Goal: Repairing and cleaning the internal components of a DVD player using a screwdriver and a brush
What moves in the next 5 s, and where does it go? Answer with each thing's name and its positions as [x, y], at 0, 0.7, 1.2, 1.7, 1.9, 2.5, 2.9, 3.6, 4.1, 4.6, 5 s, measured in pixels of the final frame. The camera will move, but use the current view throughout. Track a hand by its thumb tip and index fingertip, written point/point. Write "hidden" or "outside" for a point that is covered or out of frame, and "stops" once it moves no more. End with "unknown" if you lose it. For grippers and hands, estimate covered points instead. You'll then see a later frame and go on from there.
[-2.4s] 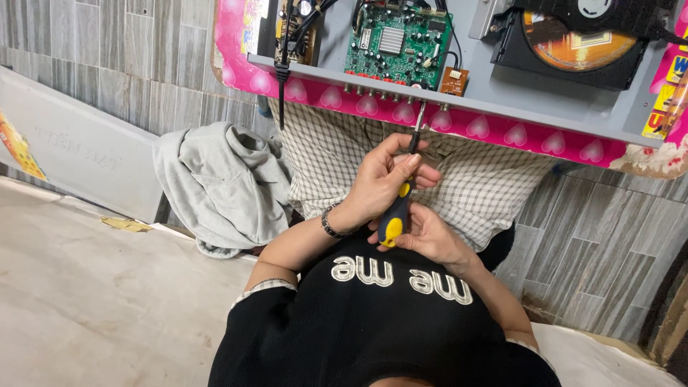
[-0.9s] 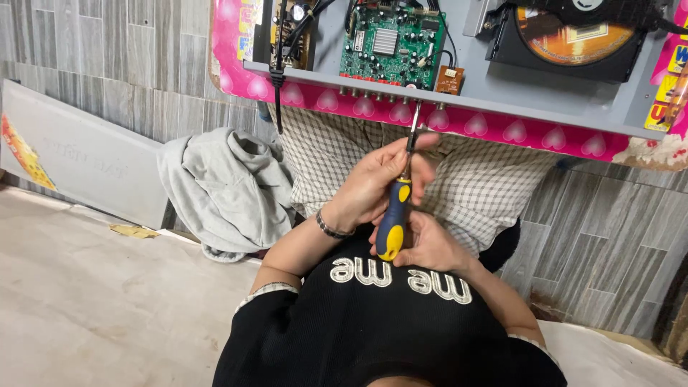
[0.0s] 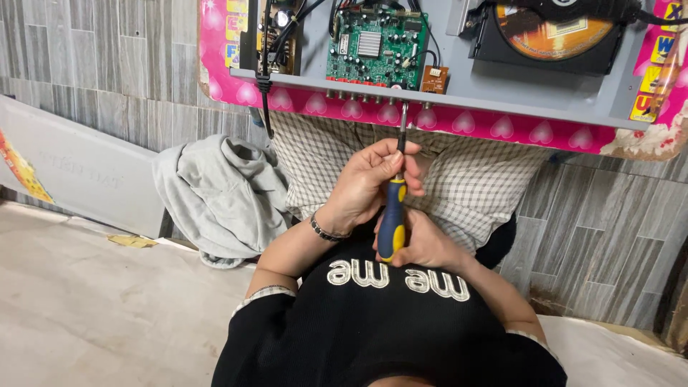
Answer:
blue and yellow screwdriver: [397, 191] [376, 174] [356, 173] [355, 172] [347, 171] [361, 156] [353, 164] [377, 180] [377, 181] [384, 182] [387, 180]
left hand: [400, 152]/[414, 145] [392, 148]/[406, 150] [364, 161]/[377, 163] [361, 166]/[371, 166] [354, 163]/[363, 164] [370, 145]/[376, 156] [364, 154]/[374, 161] [386, 158]/[398, 147] [383, 146]/[393, 137] [391, 144]/[403, 133] [395, 140]/[406, 132]

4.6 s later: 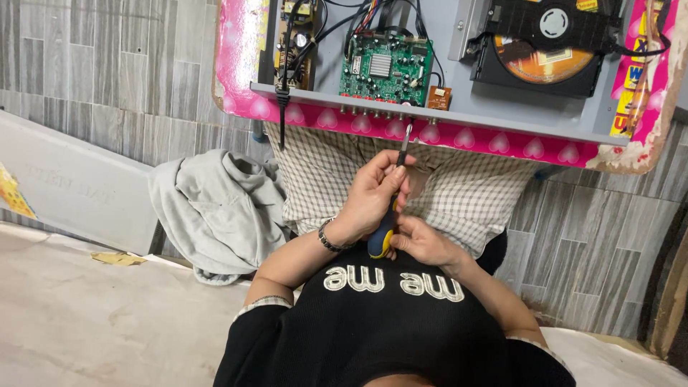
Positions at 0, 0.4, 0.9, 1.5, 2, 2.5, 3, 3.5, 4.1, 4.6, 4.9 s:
left hand: [400, 167]/[411, 158] [403, 164]/[414, 157] [405, 163]/[416, 156] [404, 164]/[417, 156] [401, 160]/[417, 155] [403, 160]/[422, 152] [402, 160]/[407, 161] [403, 161]/[414, 159] [398, 162]/[418, 157] [410, 213]/[409, 154] [397, 214]/[400, 158]
right hand: [390, 239]/[379, 234] [392, 236]/[381, 231] [397, 240]/[383, 232] [398, 239]/[383, 230] [394, 243]/[379, 233] [405, 269]/[370, 240] [389, 259]/[365, 245] [392, 265]/[372, 243] [404, 274]/[370, 259] [385, 274]/[371, 241] [393, 257]/[377, 249]

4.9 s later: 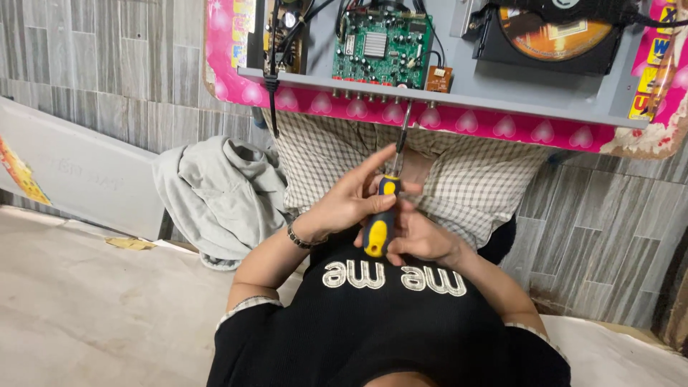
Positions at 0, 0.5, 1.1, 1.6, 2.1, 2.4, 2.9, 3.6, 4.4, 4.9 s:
blue and yellow screwdriver: [390, 186] [391, 186] [393, 189] [390, 187] [394, 189] [395, 190] [393, 189] [389, 186] [406, 194] [391, 191]
left hand: [393, 202]/[397, 144] [398, 215]/[388, 152] [392, 218]/[390, 153] [393, 212]/[387, 170] [394, 209]/[402, 165] [393, 205]/[398, 157] [393, 211]/[403, 159] [384, 175]/[389, 134] [381, 118]/[394, 108] [395, 136]/[401, 114]
right hand: [386, 248]/[372, 239] [388, 250]/[378, 219] [396, 255]/[369, 221] [391, 252]/[370, 217] [394, 251]/[376, 223] [400, 252]/[376, 233] [402, 259]/[362, 228] [387, 245]/[364, 215] [391, 251]/[369, 222] [388, 248]/[369, 224]

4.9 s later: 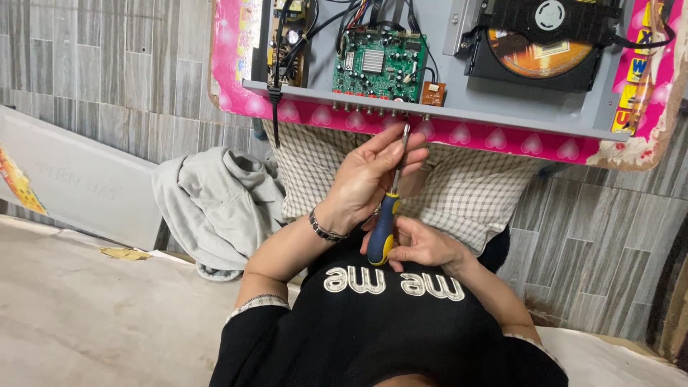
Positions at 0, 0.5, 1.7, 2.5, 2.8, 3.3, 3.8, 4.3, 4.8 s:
blue and yellow screwdriver: [390, 200] [391, 196] [394, 199] [384, 206] [411, 215] [494, 210] [473, 199] [376, 208] [381, 197]
left hand: [395, 146]/[401, 126] [395, 145]/[398, 126] [395, 146]/[399, 126] [380, 126]/[389, 135] [490, 63]/[488, 67] unknown
right hand: [388, 255]/[369, 232] [389, 251]/[372, 231] [394, 259]/[368, 227] [396, 266]/[368, 235] [414, 271]/[387, 240] [467, 262]/[453, 223] [443, 244]/[433, 208] [367, 250]/[355, 248] [373, 230]/[362, 237]

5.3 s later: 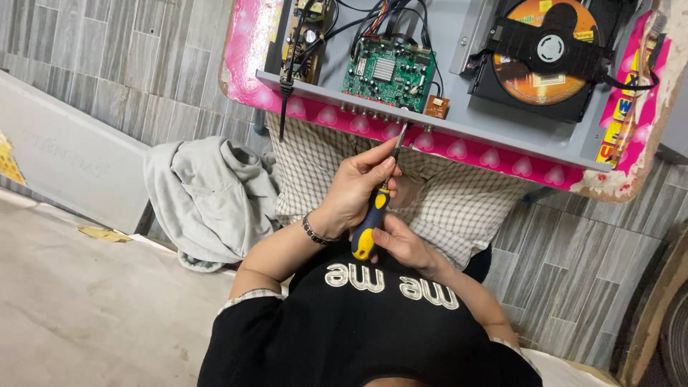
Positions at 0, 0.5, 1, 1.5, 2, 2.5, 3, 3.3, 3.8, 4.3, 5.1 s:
left hand: [390, 160]/[392, 139] [396, 159]/[397, 138] [393, 156]/[400, 144] [396, 157]/[401, 147] [401, 167]/[396, 162] [397, 166]/[396, 169] [395, 161]/[409, 159] [401, 175]/[408, 162] [398, 172]/[402, 162] stops
right hand: [374, 228]/[362, 232] [383, 235]/[363, 228] [385, 261]/[358, 239] [372, 269]/[354, 230] [371, 265]/[357, 232] [381, 268]/[353, 237] [374, 266]/[350, 234] [371, 265]/[353, 237] [366, 258]/[354, 238] stops

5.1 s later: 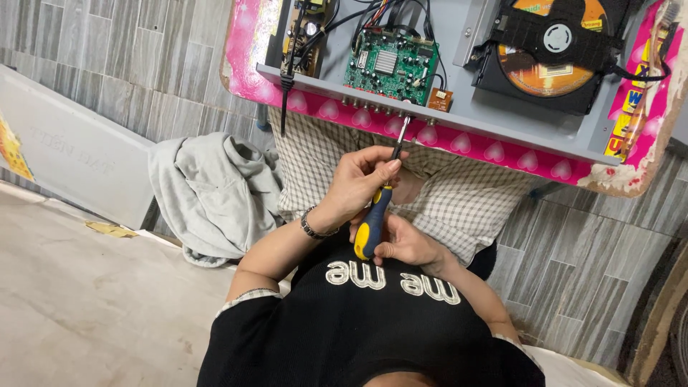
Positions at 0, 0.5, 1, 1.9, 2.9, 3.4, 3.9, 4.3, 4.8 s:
left hand: [398, 162]/[403, 153] [397, 161]/[402, 153] [400, 164]/[399, 156] [396, 166]/[394, 166] [400, 190]/[387, 172] [388, 187]/[387, 150] [391, 209]/[383, 139] [390, 203]/[382, 137] [386, 202]/[385, 132]
right hand: [370, 249]/[358, 227] [375, 253]/[356, 223] [384, 253]/[356, 222] [368, 267]/[346, 217] [368, 256]/[351, 223] [378, 249]/[353, 216] [373, 258]/[356, 214] [373, 254]/[356, 221] [374, 254]/[353, 221]

